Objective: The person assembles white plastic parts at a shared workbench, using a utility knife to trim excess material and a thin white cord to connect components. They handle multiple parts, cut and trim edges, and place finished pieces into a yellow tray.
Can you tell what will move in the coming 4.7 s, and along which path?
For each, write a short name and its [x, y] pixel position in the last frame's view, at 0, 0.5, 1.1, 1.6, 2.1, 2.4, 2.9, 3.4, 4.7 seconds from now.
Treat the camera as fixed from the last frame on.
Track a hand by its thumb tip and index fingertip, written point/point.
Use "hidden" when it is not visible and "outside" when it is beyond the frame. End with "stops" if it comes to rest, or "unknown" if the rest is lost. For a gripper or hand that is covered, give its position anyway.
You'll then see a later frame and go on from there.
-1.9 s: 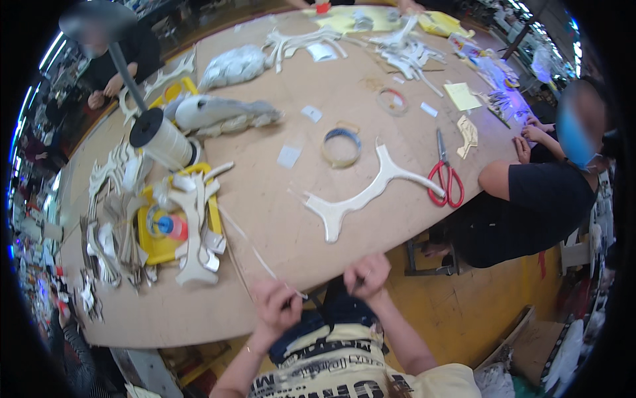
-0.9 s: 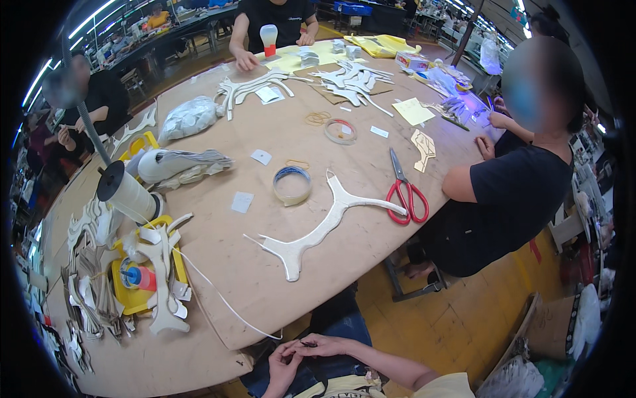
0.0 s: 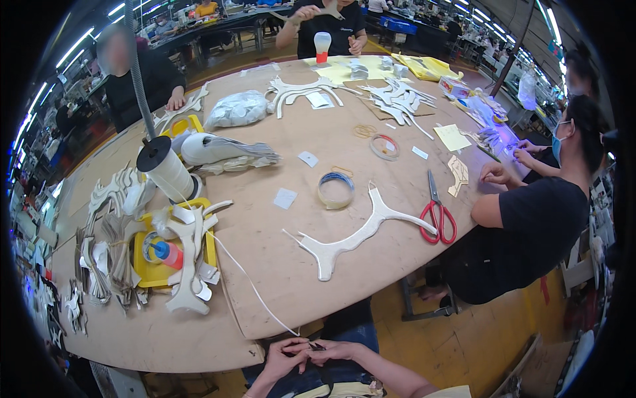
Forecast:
left hand: [306, 348]/[305, 342] [301, 349]/[303, 344] [303, 353]/[305, 345] [304, 351]/[307, 348] [299, 337]/[295, 338] unknown
right hand: [307, 356]/[288, 352] [299, 371]/[293, 361] [299, 372]/[293, 362] [299, 372]/[296, 363] [318, 342]/[322, 334] [301, 330]/[300, 318] [301, 337]/[301, 325] [298, 327]/[297, 312] [314, 335]/[318, 330]

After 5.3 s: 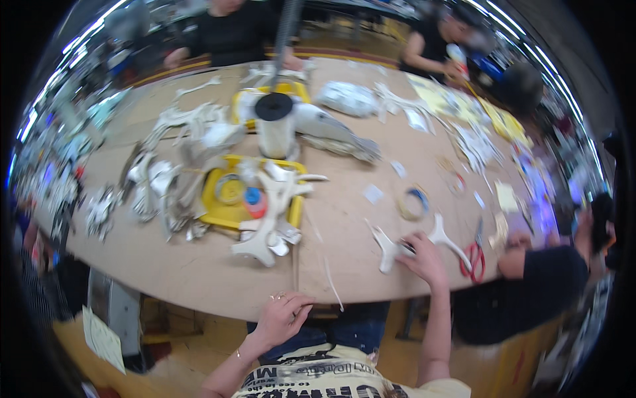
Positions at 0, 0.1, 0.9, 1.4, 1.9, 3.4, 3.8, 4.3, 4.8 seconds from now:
black thread snips: [407, 248] [411, 247] [444, 195] [284, 27] [215, 33] hidden hidden hidden hidden
white branched part: [415, 247] [417, 245] [417, 186] [263, 20] [208, 50] [271, 48] [271, 48] hidden hidden
bunch of white branched parts: [184, 117] [184, 117] [184, 117] [184, 117] [184, 117] [189, 117] [187, 117] [186, 83] [188, 98]
left hand: [311, 311]/[314, 301] [300, 296]/[302, 288] [301, 286]/[301, 279] [272, 292]/[274, 284] [159, 304]/[148, 298] [216, 297]/[212, 291] [214, 295]/[210, 290] stops
right hand: [400, 259]/[403, 244] [403, 258]/[406, 241] [422, 209]/[429, 193] [256, 43]/[268, 33] [190, 43]/[202, 41] [201, 126]/[204, 112] [197, 119]/[199, 110] [174, 93]/[174, 84] [189, 102]/[189, 92]

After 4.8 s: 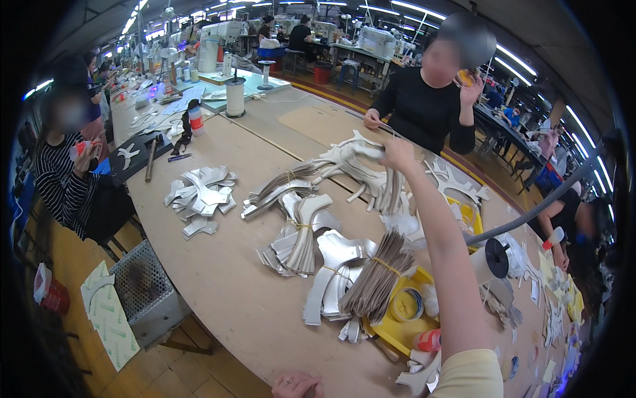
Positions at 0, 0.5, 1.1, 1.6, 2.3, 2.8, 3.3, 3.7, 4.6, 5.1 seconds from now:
bunch of white branched parts: [374, 152] [391, 155] [364, 162] [357, 165] stops
left hand: [315, 383]/[316, 380] [316, 385]/[318, 383] [314, 380]/[316, 376] [309, 374]/[309, 371] outside unknown
right hand: [383, 163]/[387, 152] [391, 157]/[395, 149] [384, 161]/[384, 159] [407, 224]/[411, 214] [472, 386]/[476, 381] [469, 389]/[475, 382] [469, 389]/[476, 380] [473, 388]/[480, 380] stops

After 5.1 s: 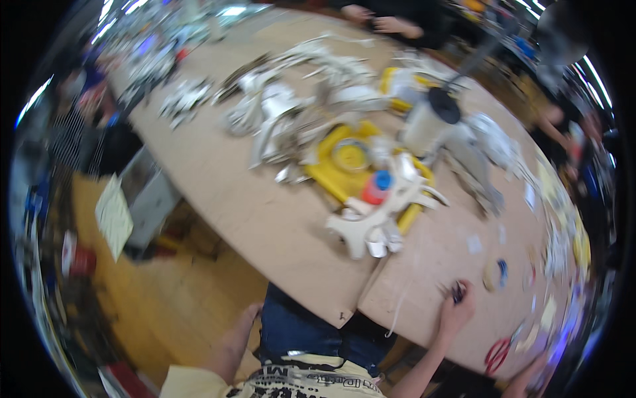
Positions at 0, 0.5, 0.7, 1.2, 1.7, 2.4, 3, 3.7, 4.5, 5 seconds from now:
black thread snips: [457, 292] [468, 289] [464, 289] hidden hidden hidden [472, 298] [471, 294] [462, 306] [395, 316]
thin white cord: [401, 297] [401, 297] [401, 297] [401, 297] [401, 297] [401, 297] [401, 297] [401, 297] [401, 297] [410, 261]
left hand: [259, 296]/[260, 303] [276, 294]/[278, 301] [275, 299]/[277, 305] [272, 307]/[274, 312] [257, 313]/[259, 318] [226, 278]/[227, 283] [233, 254]/[234, 255] [248, 282]/[247, 279] [273, 238]/[276, 217] [271, 239]/[275, 219]
right hand: [454, 290]/[461, 283] [463, 276]/[467, 278] [462, 276]/[467, 278] [458, 281]/[464, 281] [460, 298]/[465, 300] [468, 281]/[477, 280] [472, 290]/[476, 293] [468, 289]/[473, 290] [459, 295]/[461, 300] [393, 312]/[400, 315]

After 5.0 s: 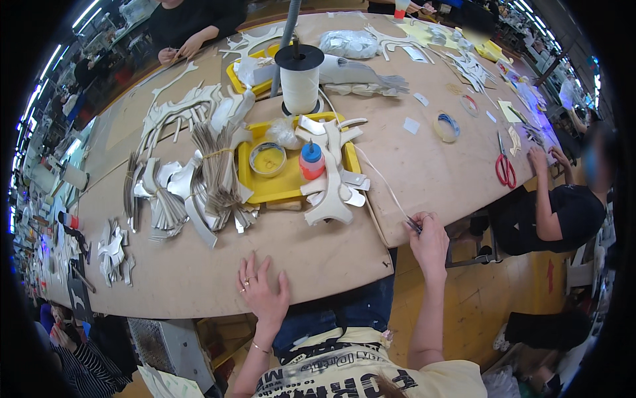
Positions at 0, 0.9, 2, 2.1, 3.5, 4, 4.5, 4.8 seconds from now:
black thread snips: [414, 226] [437, 225] hidden hidden [339, 106] [334, 148] [363, 152] [378, 154]
thin white cord: [385, 184] [397, 189] [296, 247] [286, 245] [291, 264] [229, 225] [267, 216] [266, 215]
red glue bottle with blue cap: [312, 161] [312, 161] [312, 161] [312, 161] [312, 161] [307, 160] [348, 90] [350, 88]
left hand: [281, 275]/[268, 261] [327, 283]/[323, 267] [285, 313]/[287, 306] [272, 310]/[273, 303] [295, 362]/[298, 362] [201, 321]/[213, 315] [231, 294]/[238, 291] [237, 294]/[242, 291]
right hand: [410, 225]/[417, 221] [418, 224]/[415, 213] [345, 168]/[350, 145] [334, 164]/[339, 140] [315, 110]/[321, 113] [312, 165]/[318, 142] [343, 90]/[359, 75] [349, 90]/[371, 77]

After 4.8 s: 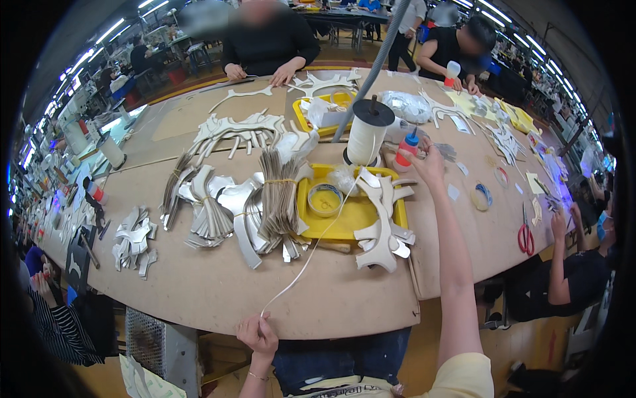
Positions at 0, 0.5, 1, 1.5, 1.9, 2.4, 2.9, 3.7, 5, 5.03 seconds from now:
black thread snips: [421, 214] [437, 219] [440, 221] [443, 227] stops
thin white cord: [313, 251] [315, 248] [313, 260] [308, 257] [297, 260] [351, 268] [344, 280] [474, 202] [426, 213] [426, 213]
yellow plastic tray: [351, 205] [351, 205] [351, 205] [348, 198] [348, 196] stops
stack of white and silver cut pieces: [384, 221] [384, 221] [384, 221] [377, 198] [375, 195] [370, 207] stops
left hand: [262, 319]/[267, 317] [265, 316]/[270, 315] [271, 315]/[274, 315] [265, 311]/[268, 312] [259, 309]/[263, 309] [317, 340]/[318, 333] [327, 336]/[327, 324] [359, 246]/[351, 236] [255, 135]/[255, 132] [251, 128]/[250, 126]
right hand: [405, 151]/[424, 142] [437, 224]/[445, 214] [418, 234]/[436, 216] [377, 244]/[367, 216] [366, 228]/[361, 207] [321, 346]/[315, 327] [320, 324]/[321, 319] [571, 276]/[562, 275] [433, 269]/[433, 271] [433, 269]/[434, 270]

